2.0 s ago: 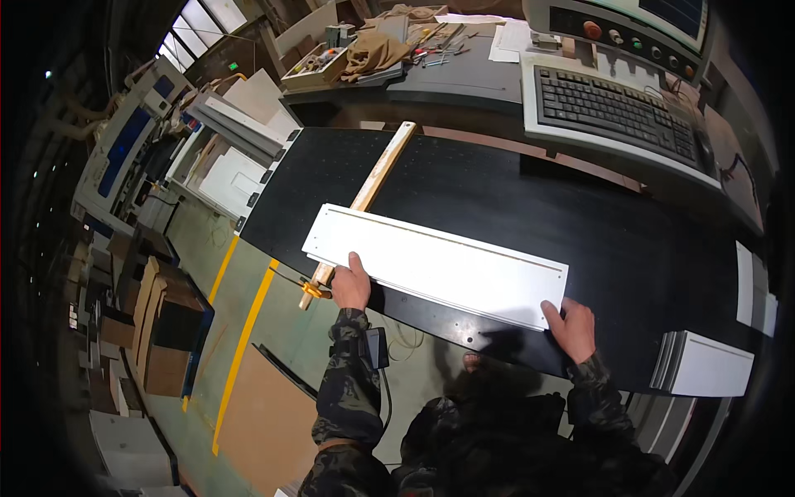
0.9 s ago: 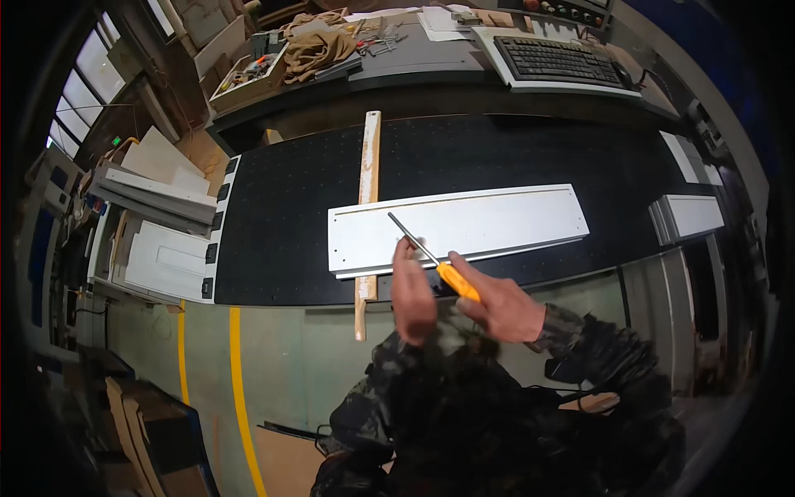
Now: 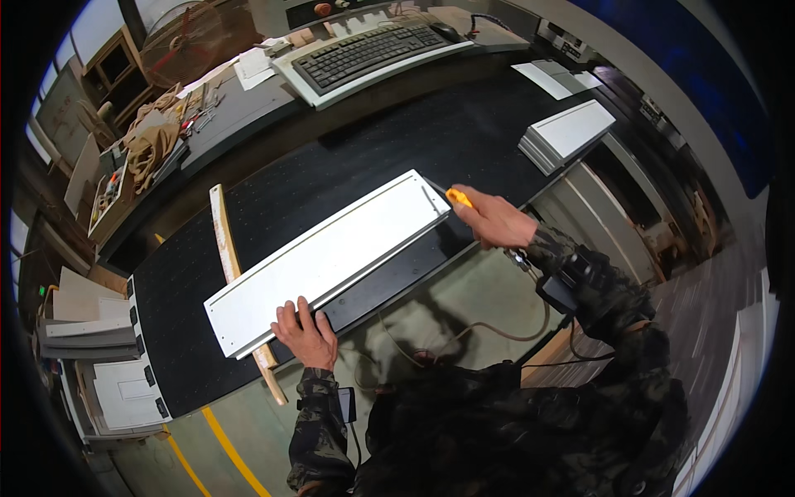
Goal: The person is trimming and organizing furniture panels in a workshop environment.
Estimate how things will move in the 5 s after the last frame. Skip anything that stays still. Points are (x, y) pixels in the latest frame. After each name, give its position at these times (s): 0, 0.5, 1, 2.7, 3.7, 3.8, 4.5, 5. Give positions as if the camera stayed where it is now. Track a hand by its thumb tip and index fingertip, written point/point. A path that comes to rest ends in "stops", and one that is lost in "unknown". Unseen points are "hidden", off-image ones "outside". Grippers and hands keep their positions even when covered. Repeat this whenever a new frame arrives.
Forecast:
yellow-handled screwdriver: (452, 195) (477, 227) (347, 306) (279, 368) hidden hidden hidden hidden
left hand: (317, 317)/(300, 299) (312, 321)/(297, 303) (319, 321)/(302, 303) outside unknown
right hand: (460, 208)/(458, 201) (486, 248)/(481, 227) (377, 327)/(350, 300) (243, 418)/(247, 417) (148, 453)/(148, 453) (137, 457)/(138, 456) unknown

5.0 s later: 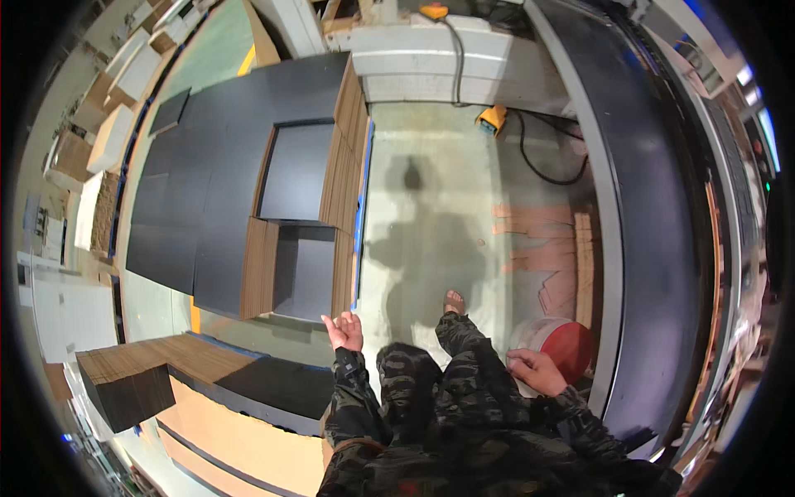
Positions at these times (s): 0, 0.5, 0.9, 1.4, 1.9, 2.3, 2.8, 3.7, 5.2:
dark grey square panel: (304, 271) (303, 281) (320, 289) (290, 272) (480, 78) (513, 23) outside (563, 44) (568, 50)
left hand: (319, 315)/(340, 317) (318, 288)/(330, 286) (326, 320)/(334, 305) (273, 325)/(290, 314) (412, 119)/(432, 96) (459, 42)/(473, 36) outside (538, 36)/(540, 45) (547, 41)/(542, 51)
right hand: (512, 364)/(508, 358) (507, 361)/(508, 358) (499, 324)/(502, 325) (519, 233)/(517, 225) (616, 230)/(629, 222) (628, 247)/(641, 251) (632, 260)/(642, 265) (631, 273)/(639, 280) (637, 268)/(651, 279)

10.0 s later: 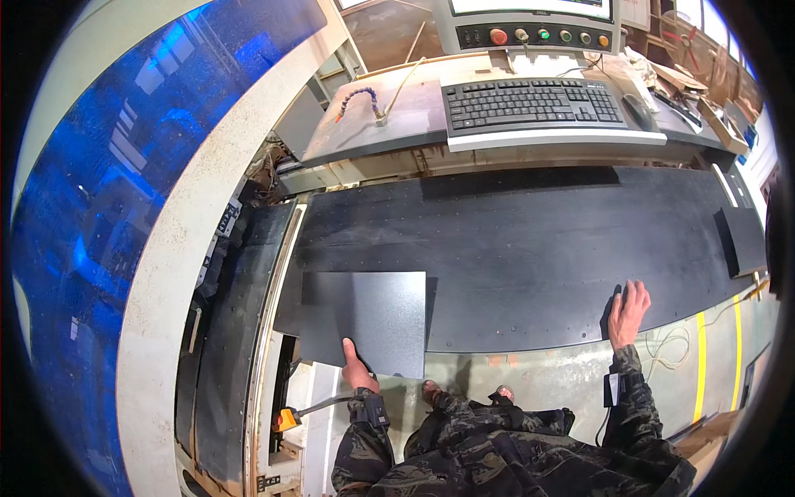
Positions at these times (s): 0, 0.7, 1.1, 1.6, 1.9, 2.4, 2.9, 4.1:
dark grey square panel: (364, 322) (363, 321) (368, 330) (359, 350) (327, 337) (321, 296) (353, 230) (324, 211)
dark grey square panel with drilled holes: hidden hidden hidden (330, 209) (330, 209) (357, 217) (488, 270) (506, 285)
left hand: (346, 339)/(357, 347) (346, 339)/(356, 343) (346, 352)/(357, 346) (333, 384)/(340, 374) (301, 381)/(301, 365) (301, 330)/(301, 317) (349, 255)/(350, 258) (364, 233)/(334, 236)
right hand: (621, 298)/(632, 282) (622, 296)/(630, 282) (623, 296)/(629, 283) (555, 234)/(551, 218) (402, 232)/(400, 211) (403, 260)/(405, 239) (537, 318)/(544, 298) (544, 323)/(549, 304)

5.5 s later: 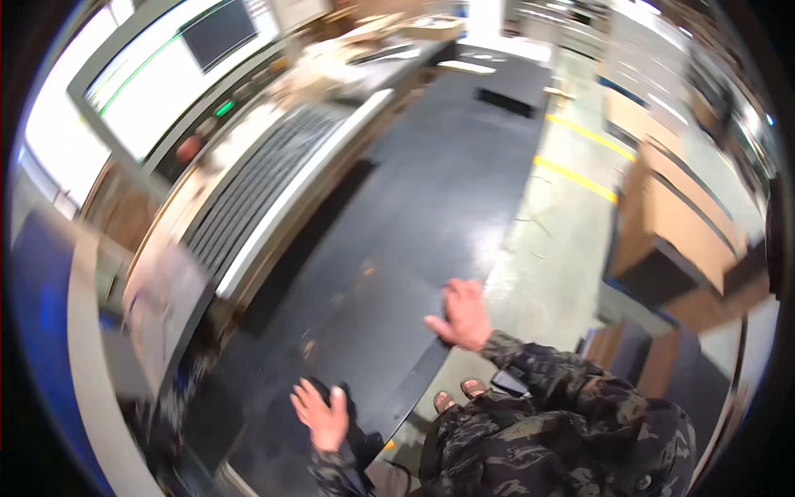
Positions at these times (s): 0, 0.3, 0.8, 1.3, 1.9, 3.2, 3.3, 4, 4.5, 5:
dark grey square panel with drilled holes: (373, 335) (409, 303) (526, 162) (514, 89) (530, 75) (548, 53) (548, 53) (548, 53) (532, 71) (536, 67)
yellow-handled screwdriver: hidden (571, 92) (571, 92) (571, 94) (587, 84) (517, 73) (516, 72) (567, 78) (567, 100) (567, 100)
left hand: (329, 390)/(294, 382) (380, 349)/(342, 338) (472, 194)/(464, 193) (487, 100)/(482, 106) (523, 91)/(504, 89) (555, 136)/(542, 122) (557, 124)/(544, 110) (553, 104)/(546, 93) (516, 108)/(494, 116) (512, 108)/(493, 124)
right hand: (430, 320)/(445, 293) (474, 299)/(481, 283) (572, 151)/(561, 152) (563, 102)/(572, 99) (579, 85)/(582, 83) (526, 80)/(523, 80) (525, 79)/(523, 78) (578, 81)/(570, 80) (569, 85)/(558, 86) (535, 75)/(526, 84)

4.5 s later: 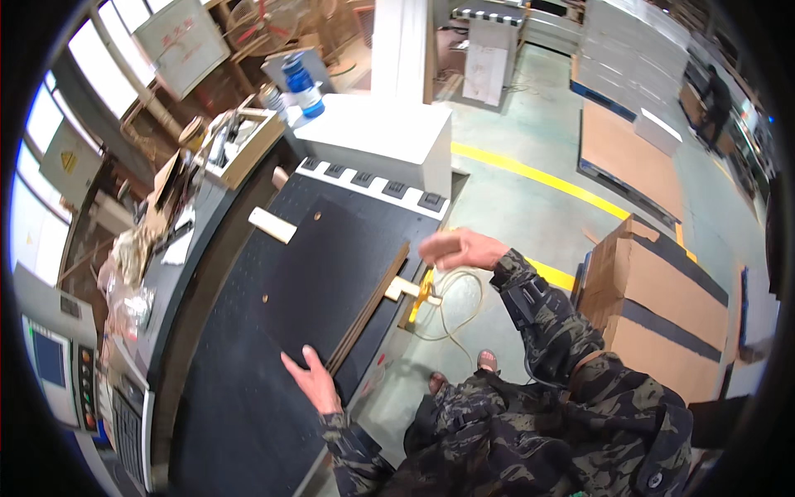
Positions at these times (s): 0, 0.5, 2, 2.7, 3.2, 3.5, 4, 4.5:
left hand: (305, 349)/(284, 352) (297, 353)/(288, 359) (489, 86)/(489, 89) (566, 13)/(565, 13) outside outside outside outside
right hand: (429, 269)/(417, 252) (368, 237)/(368, 238) (619, 133)/(617, 136) (582, 40)/(580, 43) (567, 22)/(566, 24) (551, 3)/(550, 5) outside outside

